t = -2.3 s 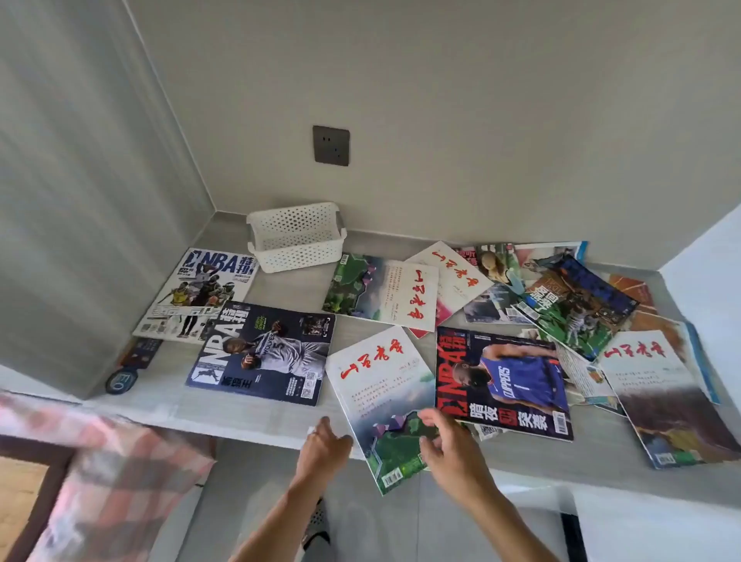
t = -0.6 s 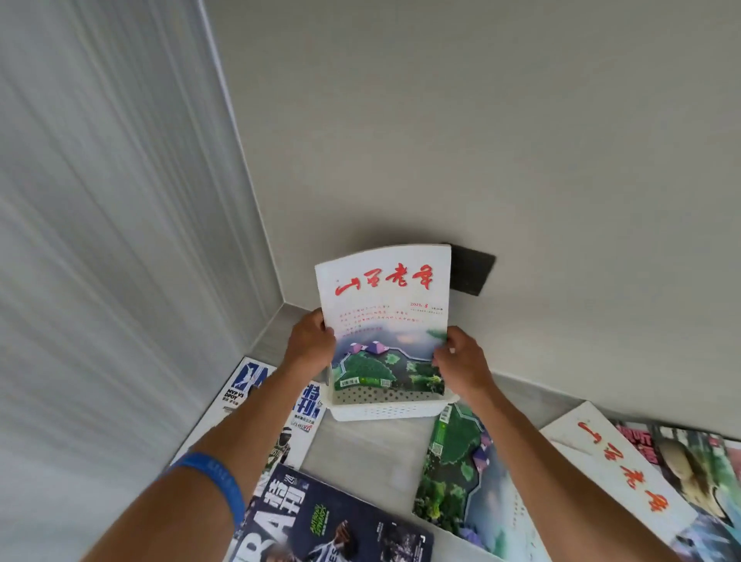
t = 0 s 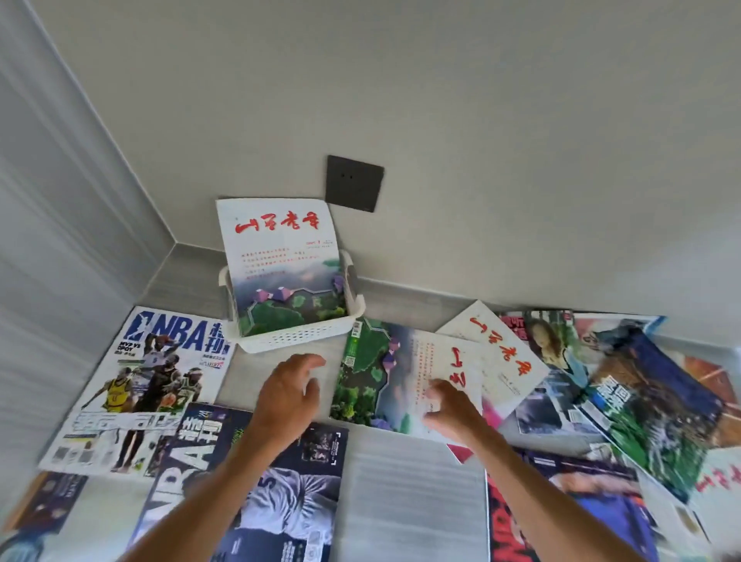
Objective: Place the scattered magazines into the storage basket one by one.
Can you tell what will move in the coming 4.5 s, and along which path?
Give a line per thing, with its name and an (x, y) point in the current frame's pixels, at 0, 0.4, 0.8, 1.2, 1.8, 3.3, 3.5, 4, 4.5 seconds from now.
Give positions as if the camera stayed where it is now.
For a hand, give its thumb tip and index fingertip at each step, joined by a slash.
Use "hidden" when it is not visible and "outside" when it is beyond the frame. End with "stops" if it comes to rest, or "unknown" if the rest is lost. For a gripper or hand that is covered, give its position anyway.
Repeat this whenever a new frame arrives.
white magazine with lotus cover: (405, 380) (425, 407) (432, 404) (435, 360) (289, 248) (315, 283) stops
white and pink magazine: (492, 365) (492, 365) (492, 365) (492, 365) (492, 365) (476, 400) (485, 369) (435, 373) (305, 260)
left hand: (322, 386)/(332, 367) (396, 485)/(405, 434) (405, 485)/(407, 438) (386, 345)/(382, 313) (235, 240)/(233, 229) (456, 404)/(466, 413) (447, 416)/(460, 403) (380, 370)/(386, 363) (233, 246)/(240, 244)
right hand: (432, 415)/(426, 385) (478, 467)/(487, 441) (487, 421)/(492, 420) (468, 338)/(481, 330) (341, 302)/(338, 276) (495, 478)/(498, 438) (503, 424)/(505, 406) (489, 388)/(483, 376) (365, 261)/(354, 252)

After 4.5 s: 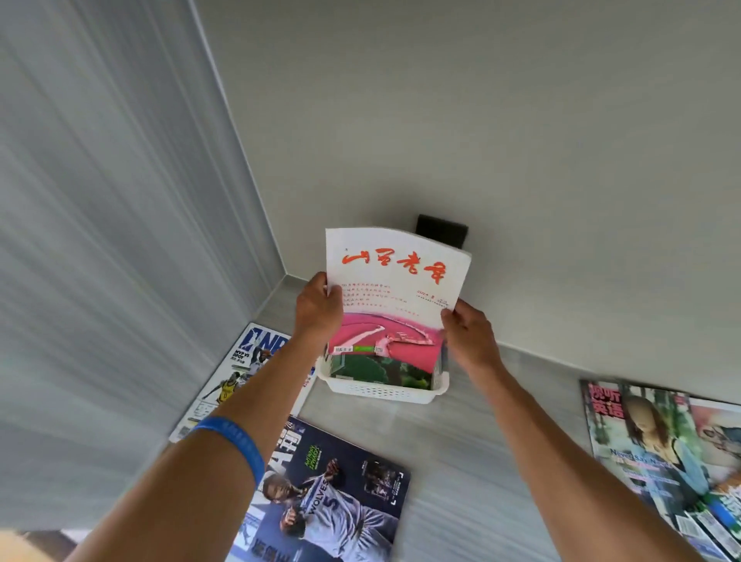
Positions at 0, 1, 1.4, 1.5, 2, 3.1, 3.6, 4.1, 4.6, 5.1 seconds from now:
white and pink magazine: (390, 301) (390, 325) (390, 325) (390, 325) (390, 325) hidden hidden hidden hidden hidden
navy NBA magazine with Wolves player: (324, 510) (315, 532) outside (385, 548) (433, 484) (386, 321) stops
NBA magazine with Clippers player and white reverse cover: outside outside outside outside outside hidden outside outside (497, 450) (431, 488)
left hand: (335, 285)/(340, 283) (291, 558)/(271, 537) (322, 543)/(329, 535) (354, 539)/(363, 537) (373, 491)/(379, 482) (337, 319)/(327, 298) outside outside (569, 533)/(497, 452) (432, 558)/(440, 523)
right hand: (445, 309)/(435, 300) (378, 515)/(383, 464) outside/(433, 555) (427, 550)/(442, 495) (487, 490)/(500, 512) (432, 355)/(444, 327) outside outside outside (516, 557)/(532, 488)

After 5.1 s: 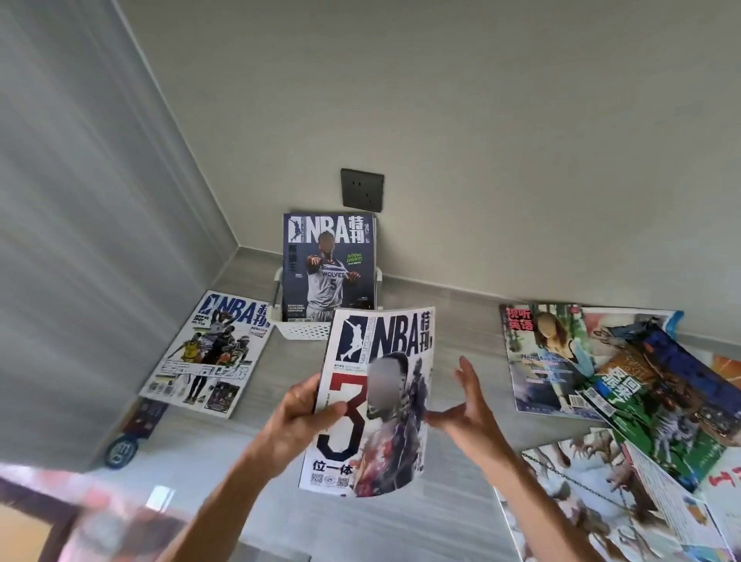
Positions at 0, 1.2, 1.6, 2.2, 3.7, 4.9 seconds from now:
NBA magazine with Clippers player and white reverse cover: (373, 400) (332, 275) (326, 223) stops
magazine with woman surrounded by hands: (579, 498) (579, 498) (560, 501) (551, 504) (333, 272) (326, 277)
left hand: (347, 410)/(355, 390) (304, 290)/(297, 266) (475, 454)/(483, 437) (517, 473)/(525, 474) (281, 269)/(287, 259) (540, 446)/(548, 421)
right hand: (421, 414)/(437, 370) (381, 320)/(388, 304) (562, 522)/(576, 512) (586, 542)/(606, 531) (363, 266)/(358, 261) (634, 474)/(650, 445)

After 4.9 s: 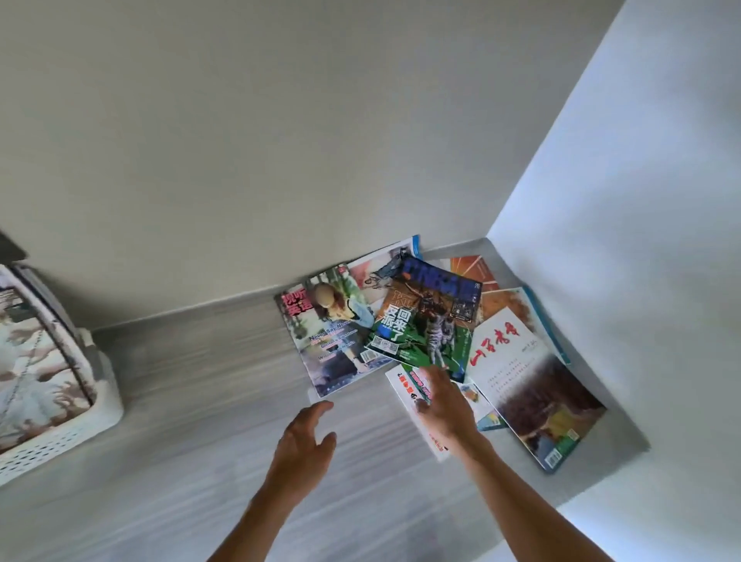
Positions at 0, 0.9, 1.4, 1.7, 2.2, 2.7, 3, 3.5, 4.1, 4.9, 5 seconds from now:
NBA magazine with green court cover: (426, 317) (371, 441) (214, 431) (80, 445) outside outside stops
white magazine with autumn forest cover: (533, 386) (533, 386) (533, 386) (533, 386) (533, 386) (533, 386) (533, 386) (530, 383) (323, 430) (52, 492) (3, 480)
left hand: (332, 435)/(334, 403) (331, 430)/(340, 428) (103, 499)/(113, 475) outside outside (168, 441)/(152, 387) (342, 435)/(339, 385) (403, 435)/(403, 398) (291, 432)/(308, 400) outside outside
right hand: (419, 401)/(423, 366) (413, 473)/(418, 446) (265, 433)/(259, 432) (128, 419)/(110, 433) (9, 340)/(11, 318) (286, 440)/(294, 417) (442, 456)/(445, 437) (508, 420)/(520, 408) (316, 473)/(309, 438) (113, 480)/(118, 466) (97, 456)/(90, 451)

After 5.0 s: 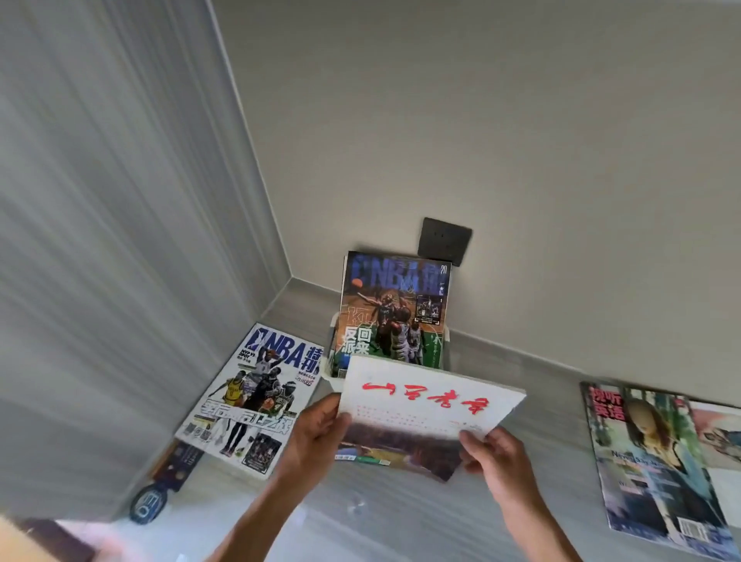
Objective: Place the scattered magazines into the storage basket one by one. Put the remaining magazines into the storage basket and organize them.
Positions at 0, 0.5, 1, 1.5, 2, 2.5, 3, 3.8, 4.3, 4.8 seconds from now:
white magazine with autumn forest cover: (417, 417) (397, 331) (392, 318) stops
white NBA magazine with several players: (255, 397) (255, 397) (255, 397) (259, 391) (254, 409) (296, 530) (375, 524) (407, 297) (371, 304) hidden
left hand: (349, 414)/(366, 397) (327, 332)/(338, 320) (344, 336)/(340, 315) (296, 436)/(279, 402) (253, 417)/(250, 415) (255, 508)/(230, 477) (332, 481)/(341, 470) (335, 277)/(337, 265) (400, 375)/(395, 345) outside
right hand: (462, 442)/(462, 436) (447, 339)/(441, 330) (437, 349)/(445, 329) (392, 466)/(391, 448) (360, 499)/(354, 485) outside/(317, 535) (425, 515)/(450, 474) (450, 307)/(444, 317) (480, 445)/(490, 422) outside

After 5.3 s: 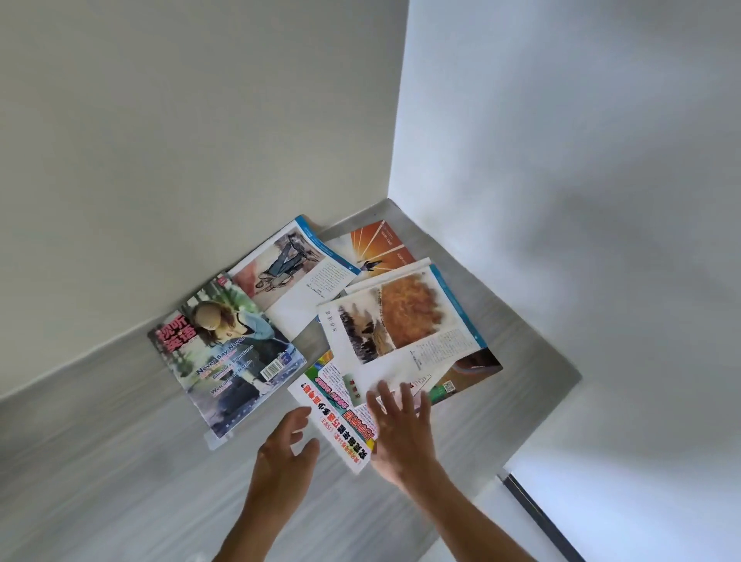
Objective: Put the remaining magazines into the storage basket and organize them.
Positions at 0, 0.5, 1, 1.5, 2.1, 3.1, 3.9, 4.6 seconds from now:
autumn forest magazine with blue-edged back: (399, 328) (363, 394) (322, 350) (85, 525) outside outside outside outside
left hand: (315, 439)/(316, 410) (313, 499)/(311, 452) (228, 391)/(268, 393) outside/(64, 521) outside outside outside outside
right hand: (370, 458)/(367, 401) (406, 394)/(439, 363) (341, 390)/(340, 394) (220, 526)/(255, 450) outside outside outside outside

